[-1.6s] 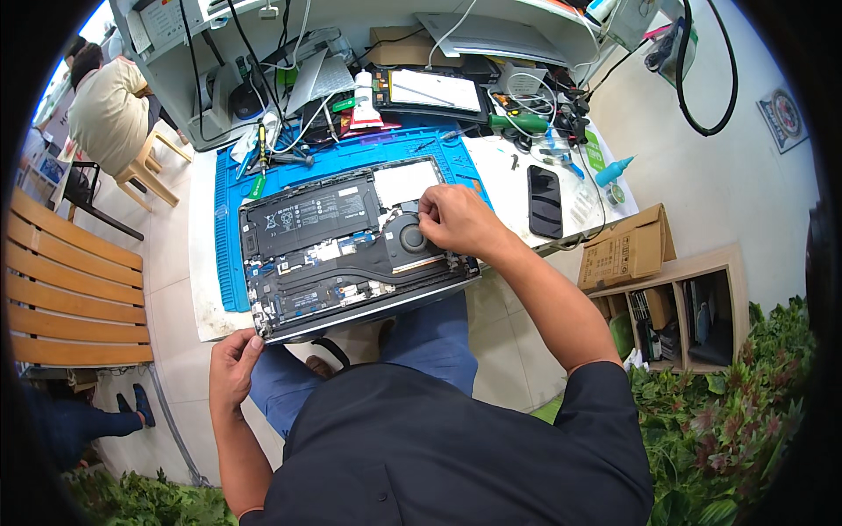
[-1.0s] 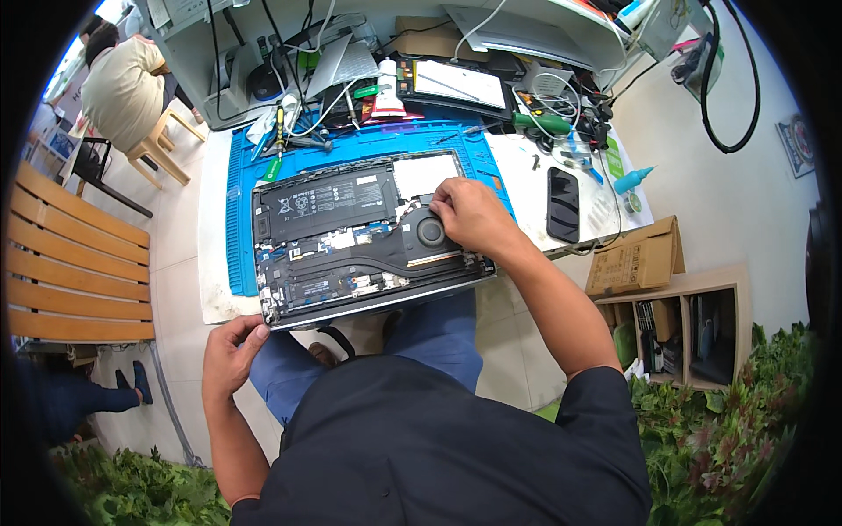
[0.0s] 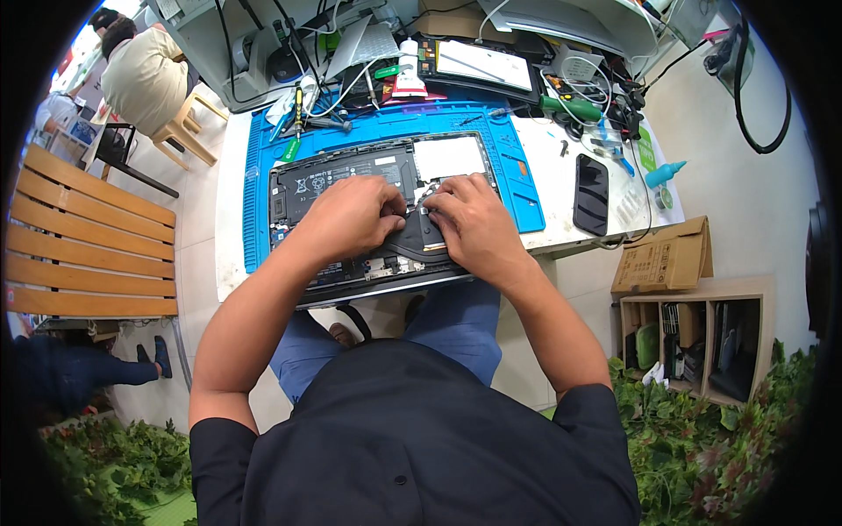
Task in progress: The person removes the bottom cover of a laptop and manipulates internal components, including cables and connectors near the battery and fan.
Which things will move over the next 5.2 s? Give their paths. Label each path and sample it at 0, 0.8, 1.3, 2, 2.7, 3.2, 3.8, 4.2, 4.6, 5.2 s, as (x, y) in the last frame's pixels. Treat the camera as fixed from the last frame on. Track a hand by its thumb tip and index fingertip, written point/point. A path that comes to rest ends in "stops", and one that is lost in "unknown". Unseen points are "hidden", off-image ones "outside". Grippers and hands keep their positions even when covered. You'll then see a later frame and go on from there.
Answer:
black insulating film flap: (405, 233) (405, 233) (405, 233) (404, 233) (404, 230) (400, 241) (403, 241) (402, 247) (392, 243) (381, 225)
thin black and white antenna cable: (422, 196) (415, 207) (410, 205) (418, 210) (422, 219) stops
left hand: (397, 225)/(395, 212) (398, 219)/(396, 208) (397, 221)/(397, 206) (398, 228)/(404, 219) (397, 230)/(412, 221) (390, 236)/(400, 233) (397, 239)/(411, 231) (399, 245)/(412, 239) (382, 243)/(395, 240) (365, 237)/(377, 233)
right hand: (438, 216)/(431, 204) (429, 217)/(423, 207) (424, 221)/(423, 213) (431, 225)/(425, 212) (431, 225)/(426, 214) (430, 227)/(428, 214) (431, 246)/(428, 231) stops

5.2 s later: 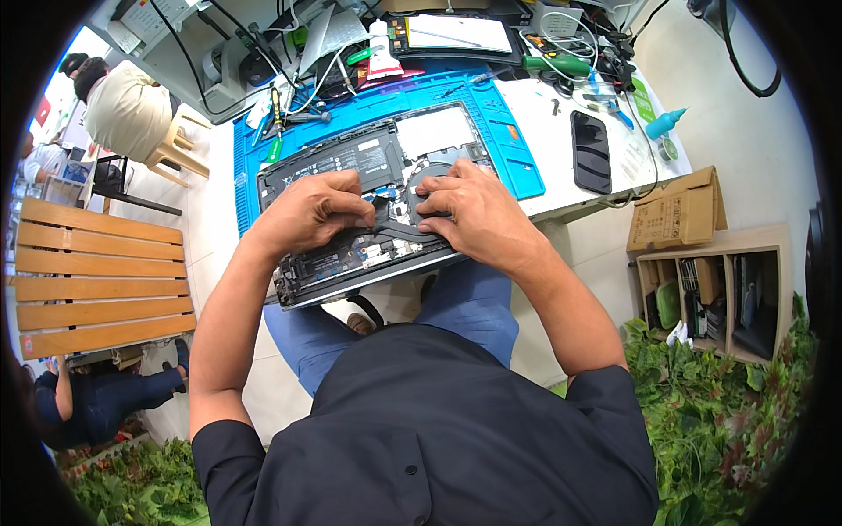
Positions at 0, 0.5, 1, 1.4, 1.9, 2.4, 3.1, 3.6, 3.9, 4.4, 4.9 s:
black insulating film flap: (376, 210) (377, 210) (377, 201) (363, 191) (342, 202) (344, 211) (340, 209) (374, 235) (388, 219) (375, 219) (376, 215)
thin black and white antenna cable: (407, 200) (407, 200) (407, 200) (407, 200) (394, 207) (393, 207) (386, 214) (396, 213) (395, 206) (384, 207) (385, 201)
left hand: (360, 226)/(370, 220) (366, 217)/(364, 207) (373, 213)/(373, 188) (355, 195)/(369, 168) (336, 213)/(342, 181) (343, 227)/(351, 194) (338, 217)/(336, 171) (380, 261)/(391, 210) (363, 236)/(378, 198) (363, 204)/(372, 193) (359, 201)/(372, 197)
right hand: (428, 229)/(425, 211) (426, 228)/(425, 211) (415, 224)/(428, 213) (414, 224)/(426, 212) (409, 218)/(411, 213) (407, 216)/(411, 205) (395, 220)/(399, 208) (403, 212)/(407, 207) (405, 209)/(408, 203) (403, 218)/(402, 206) (398, 218)/(402, 207)

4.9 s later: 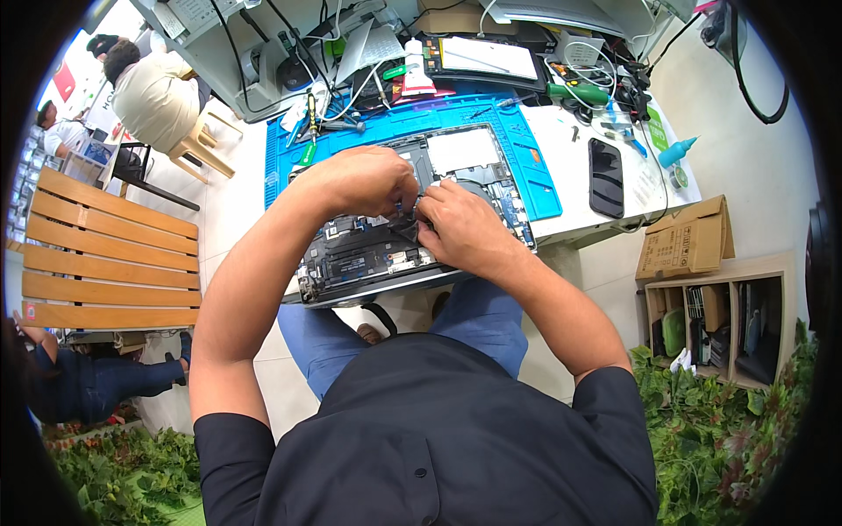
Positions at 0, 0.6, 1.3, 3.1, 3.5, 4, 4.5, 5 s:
thin black and white antenna cable: (413, 210) (409, 210) (409, 210) (416, 224) (415, 230) (417, 224) (418, 214) (415, 215)
left hand: (386, 210)/(399, 207) (385, 214)/(400, 206) (386, 212)/(397, 208) (381, 267)/(392, 253) (400, 254)/(397, 222) (400, 262)/(401, 229) (400, 267)/(400, 242) (400, 267)/(400, 248)

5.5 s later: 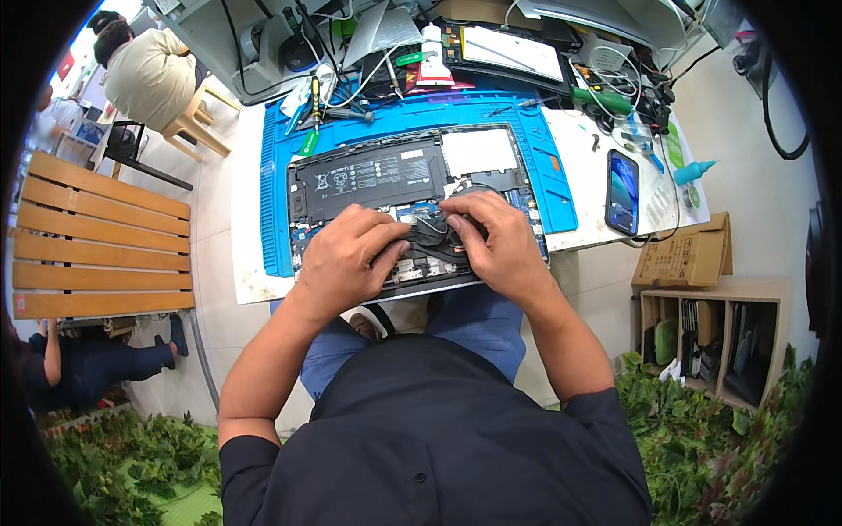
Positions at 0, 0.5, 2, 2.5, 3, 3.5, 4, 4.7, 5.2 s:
black insulating film flap: (424, 230) (417, 235) (412, 233) (438, 228) (408, 242) (419, 234) (420, 234) (417, 241) (397, 239)
left hand: (403, 246)/(404, 229) (405, 225)/(399, 219) (407, 216)/(403, 209) (435, 259)/(437, 239) (385, 260)/(376, 255) (394, 257)/(387, 247) (396, 258)/(397, 240) (421, 268)/(408, 240) (405, 260)/(396, 225)
right hand: (451, 221)/(445, 209) (435, 235)/(440, 228) (441, 239)/(437, 229) (454, 229)/(446, 213) (437, 238)/(438, 225) (444, 237)/(442, 225) (445, 236)/(440, 228) (443, 235)/(448, 231) (451, 240)/(452, 235)

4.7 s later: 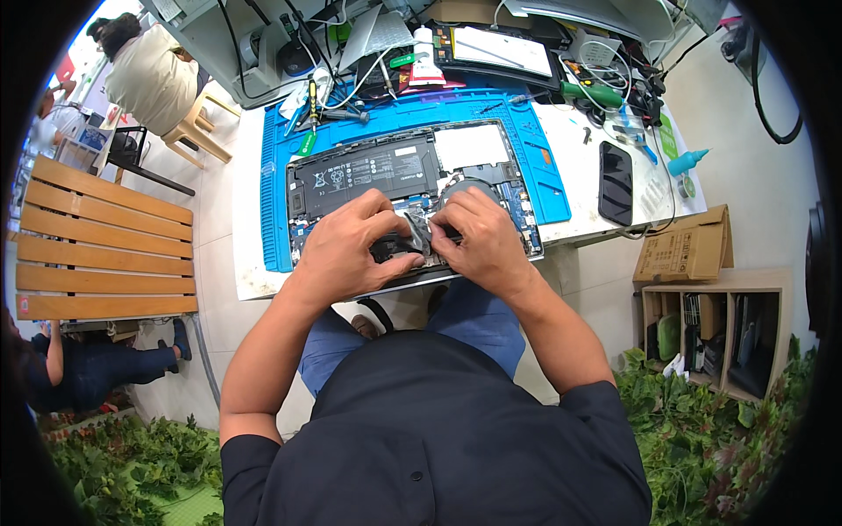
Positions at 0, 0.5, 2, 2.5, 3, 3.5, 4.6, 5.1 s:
black insulating film flap: (410, 234) (391, 232) (428, 223) stops
thin black and white antenna cable: (429, 229) (433, 226) (438, 193) (431, 191) (444, 184) stops
left hand: (416, 261)/(402, 234) (400, 253)/(390, 219) (426, 203)/(423, 195) (413, 185)/(408, 177) (428, 195)/(424, 189) (429, 188)/(427, 181) (429, 191)/(419, 186) (424, 195)/(409, 194)
right hand: (437, 229)/(442, 224) (445, 234)/(445, 228) (467, 224)/(467, 217) (467, 216)/(468, 210) (487, 210)/(487, 203) (457, 232)/(454, 219) (468, 206)/(463, 194) (475, 191)/(469, 185)

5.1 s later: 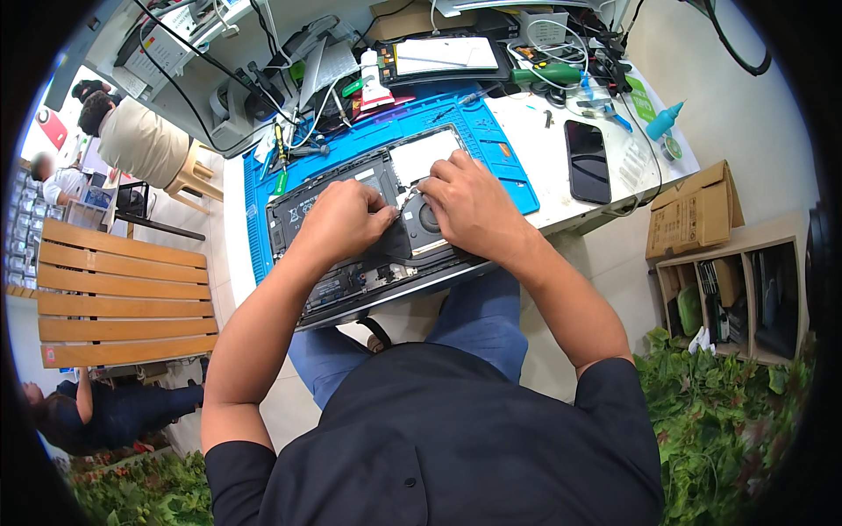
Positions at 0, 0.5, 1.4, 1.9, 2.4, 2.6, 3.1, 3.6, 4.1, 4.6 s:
thin black and white antenna cable: (408, 196) (407, 195) (410, 191) (413, 188) (410, 190) (406, 191) (420, 182) (432, 183) stops
left hand: (390, 213)/(378, 214) (392, 212)/(387, 210) (389, 197)/(390, 193) (393, 198)/(388, 196) (396, 199)/(391, 194) (393, 198)/(387, 193) (402, 195)/(399, 191) (411, 193)/(409, 188) (413, 195)/(413, 188) (411, 187)/(409, 181)
right hand: (436, 200)/(431, 195) (435, 200)/(427, 194) (437, 204)/(428, 199) (438, 205)/(426, 198) (442, 203)/(425, 196) (442, 203)/(427, 195) (463, 185)/(457, 173) (456, 194)/(456, 189) (449, 186)/(455, 183) (450, 184)/(455, 181)

